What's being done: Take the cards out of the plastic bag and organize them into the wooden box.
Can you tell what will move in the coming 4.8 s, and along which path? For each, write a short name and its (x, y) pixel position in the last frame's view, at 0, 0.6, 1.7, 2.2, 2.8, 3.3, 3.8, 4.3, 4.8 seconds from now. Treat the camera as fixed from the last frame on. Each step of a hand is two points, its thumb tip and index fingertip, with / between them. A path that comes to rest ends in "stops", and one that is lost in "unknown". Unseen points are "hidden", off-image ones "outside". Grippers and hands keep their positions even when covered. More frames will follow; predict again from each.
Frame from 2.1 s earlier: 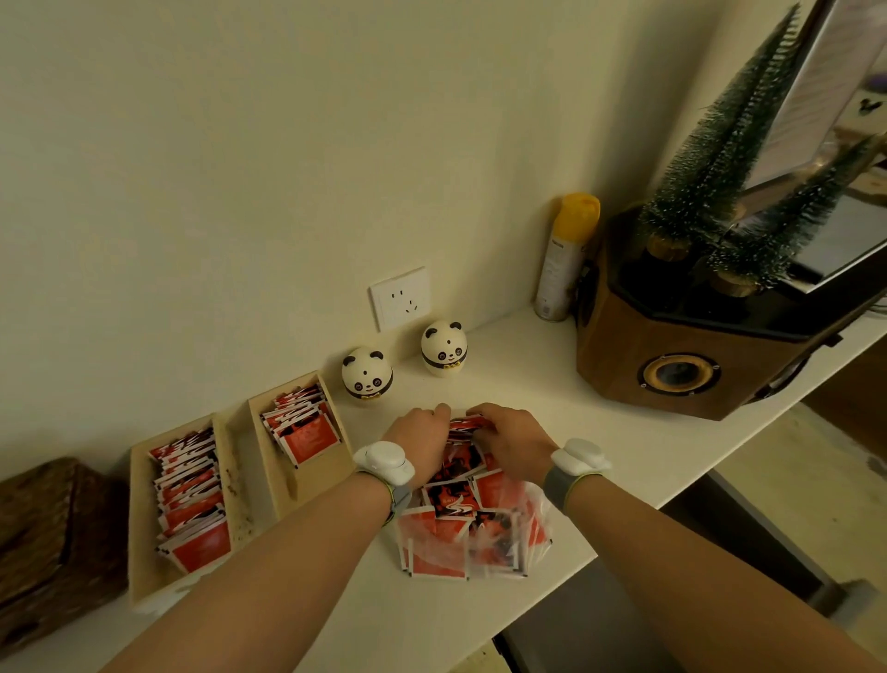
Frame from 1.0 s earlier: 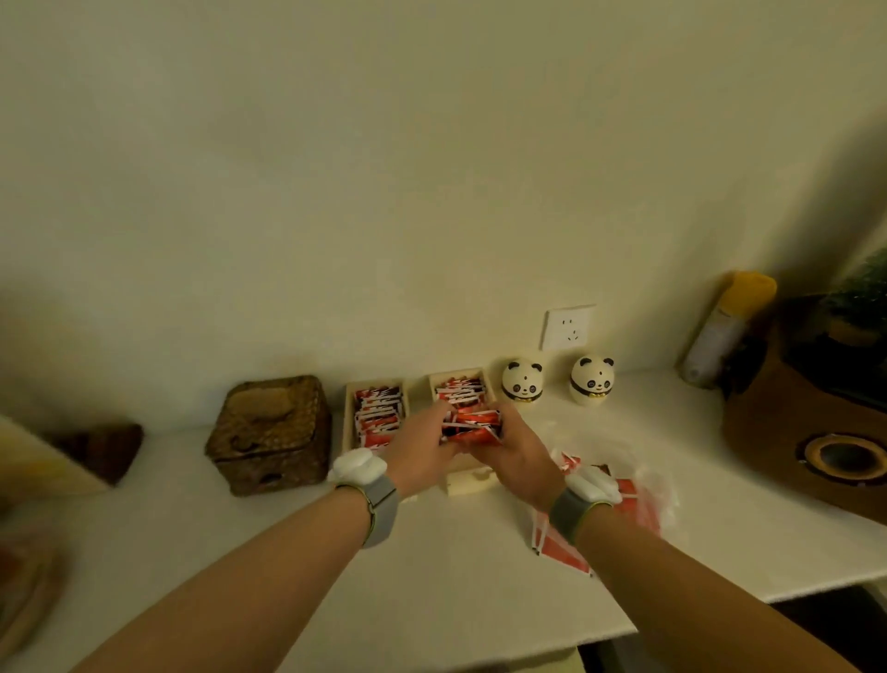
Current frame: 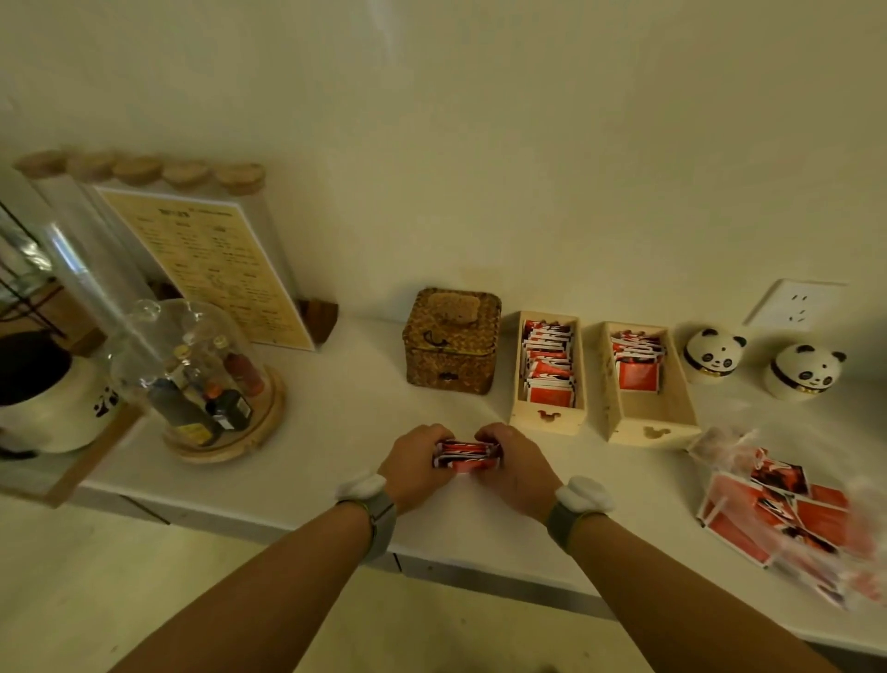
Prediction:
stack of red cards: (467, 455) (472, 453) (663, 406) (643, 385) (634, 387) (659, 390) (643, 387) stops
stack of red cards: hidden hidden hidden hidden hidden hidden hidden (767, 502) (781, 489)
left hand: (454, 465)/(453, 442) (462, 462)/(462, 437) (648, 415)/(650, 392) (643, 384)/(635, 367) (629, 378)/(632, 351) (664, 380)/(669, 361) (783, 457)/(791, 462) (765, 530)/(753, 487) (776, 496)/(751, 475)
right hand: (469, 461)/(475, 437) (477, 453)/(482, 438) (677, 418)/(679, 392) (665, 381)/(663, 366) (672, 377)/(655, 350) (743, 367)/(738, 349) (793, 478)/(787, 470) (751, 532)/(755, 486) (771, 497)/(763, 474)

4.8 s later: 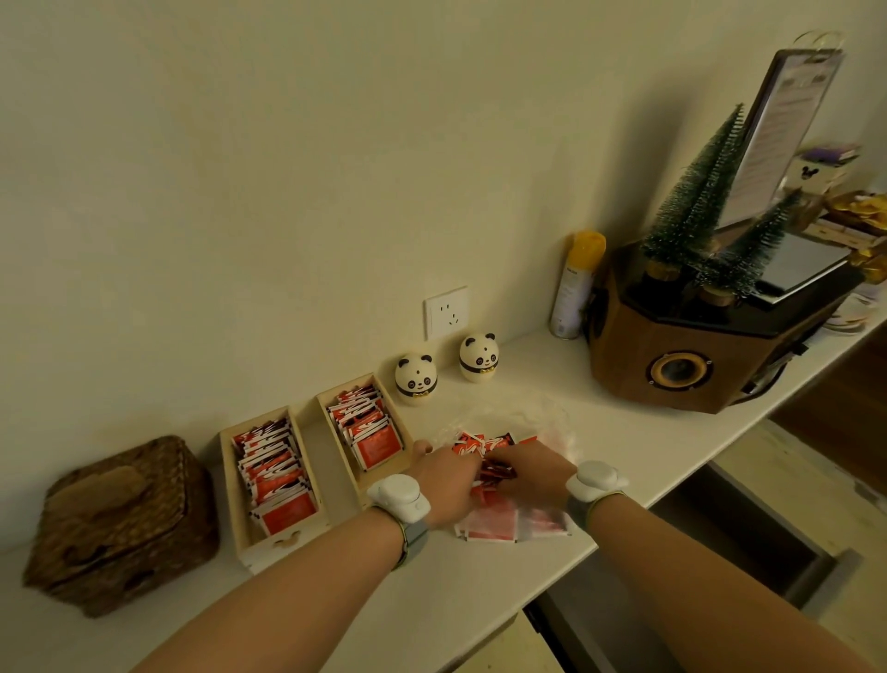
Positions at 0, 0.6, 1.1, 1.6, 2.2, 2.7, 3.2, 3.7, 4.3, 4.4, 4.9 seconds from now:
stack of red cards: (493, 475) (490, 468) (486, 440) (441, 428) (236, 589) outside outside outside (225, 668) (228, 665) (242, 670)
left hand: (489, 488)/(472, 478) (477, 485)/(472, 482) (470, 441)/(466, 440) (414, 436)/(408, 438) (220, 631)/(202, 594) outside outside outside outside outside outside
right hand: (491, 486)/(482, 466) (499, 474)/(486, 459) (487, 441)/(484, 435) (422, 452)/(431, 423) (207, 646)/(218, 596) outside/(196, 667) (221, 656)/(218, 649) outside/(232, 602) outside/(211, 654) outside/(213, 646) outside/(222, 659)

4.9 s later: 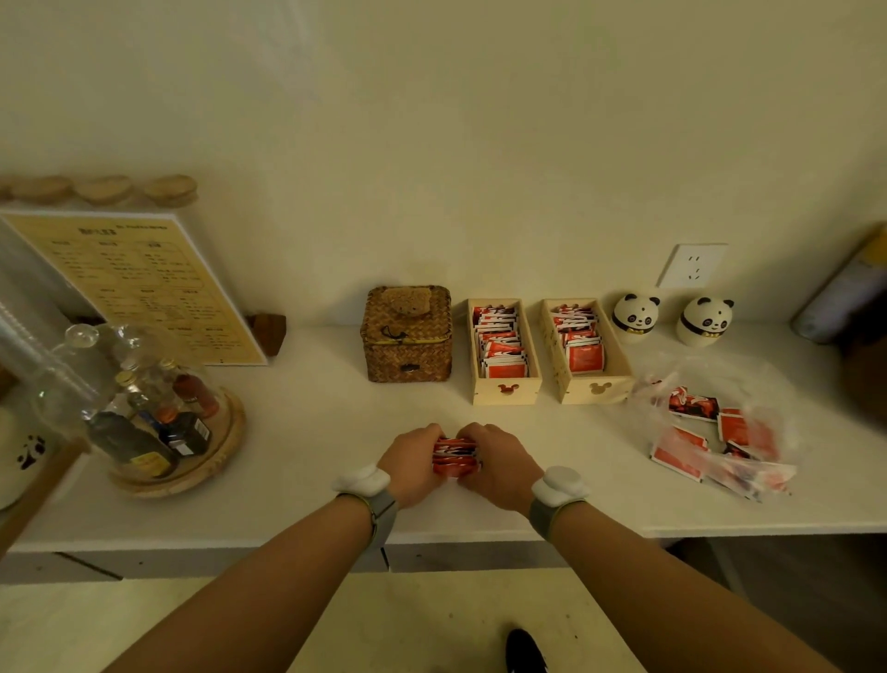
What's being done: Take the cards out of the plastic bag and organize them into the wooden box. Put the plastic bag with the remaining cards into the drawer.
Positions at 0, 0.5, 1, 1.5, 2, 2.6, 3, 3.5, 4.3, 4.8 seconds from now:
stack of red cards: (456, 457) (496, 426) (593, 350) (599, 339) (592, 356) (599, 356) stops
clear plastic bag of cards: (718, 433) (718, 433) (718, 433) (718, 433) (718, 433) (718, 433) (718, 433) (729, 433) (735, 430) (756, 391)
left hand: (448, 464)/(444, 445) (489, 437)/(490, 413) (579, 362)/(581, 340) (596, 351)/(581, 333) (582, 363)/(573, 338) (587, 362)/(582, 346) (677, 378)/(655, 362) (683, 379)/(693, 362) (703, 368)/(710, 376) (815, 317)/(820, 310)
right hand: (457, 471)/(457, 437) (498, 440)/(495, 407) (594, 369)/(590, 336) (593, 357)/(590, 336) (593, 357)/(580, 339) (626, 346)/(622, 340) (746, 379)/(740, 374) (755, 441)/(798, 409) (771, 379)/(768, 385) (828, 319)/(815, 327)

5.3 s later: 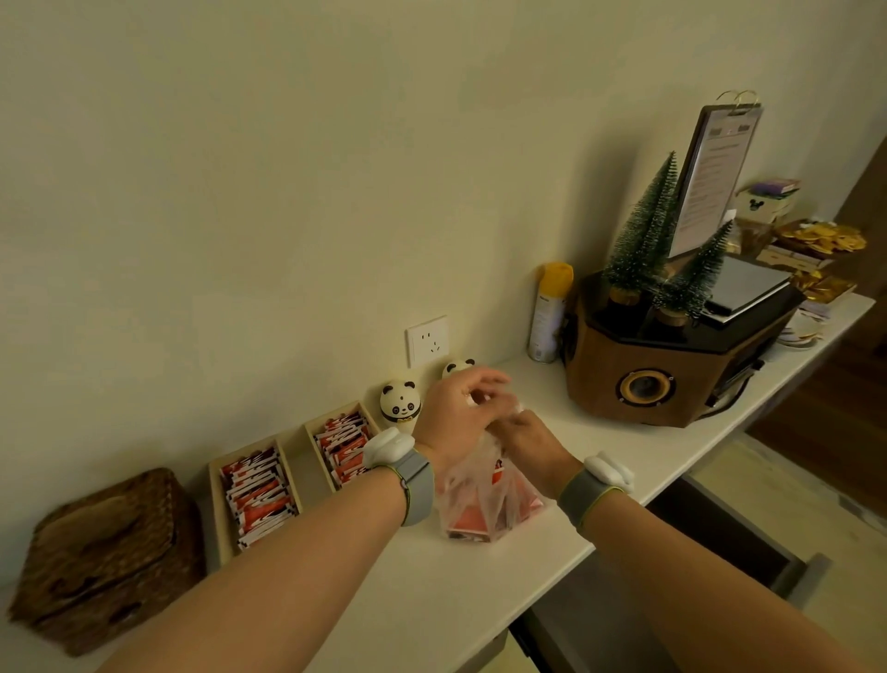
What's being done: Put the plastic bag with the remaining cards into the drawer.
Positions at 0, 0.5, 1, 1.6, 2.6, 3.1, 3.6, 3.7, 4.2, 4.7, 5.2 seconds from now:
clear plastic bag of cards: (488, 493) (494, 487) (496, 486) (494, 488) (499, 493) (508, 479) (508, 492) (512, 491) (596, 554) (693, 591) (666, 578)
left hand: (511, 394)/(511, 379) (524, 449)/(497, 399) (496, 431)/(501, 428) (480, 411)/(495, 434) (445, 442)/(446, 456) (517, 524)/(488, 446) (508, 543)/(497, 463) (508, 542)/(501, 468) (579, 606)/(580, 531) (682, 636)/(673, 563) (672, 621)/(659, 575)
right hand: (476, 411)/(472, 431) (508, 388)/(484, 403) (496, 425)/(493, 433) (509, 432)/(495, 421) (560, 469)/(551, 481) (518, 444)/(537, 440) (512, 471)/(517, 467) (515, 480)/(519, 479) (601, 541)/(603, 529) (697, 577)/(696, 564) (674, 581)/(668, 573)

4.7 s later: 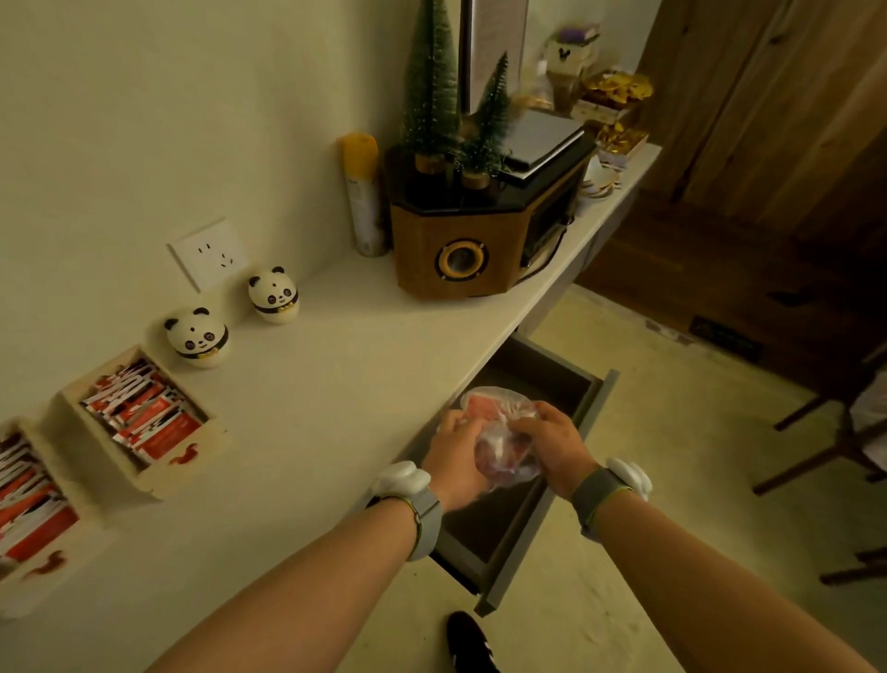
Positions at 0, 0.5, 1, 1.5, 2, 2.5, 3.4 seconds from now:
gray drawer: (510, 472) (510, 472) (510, 472) (510, 472) (497, 457) (471, 431) hidden
left hand: (499, 473)/(491, 416) (504, 460)/(493, 427) (499, 453)/(478, 421) (487, 407)/(494, 389) (489, 412)/(487, 371) (491, 403)/(487, 359) (474, 397)/(482, 369)
right hand: (510, 421)/(510, 411) (507, 428)/(502, 423) (507, 418)/(521, 412) (568, 404)/(568, 393) (578, 443)/(559, 450) (524, 388)/(502, 404) (477, 365)/(462, 384)

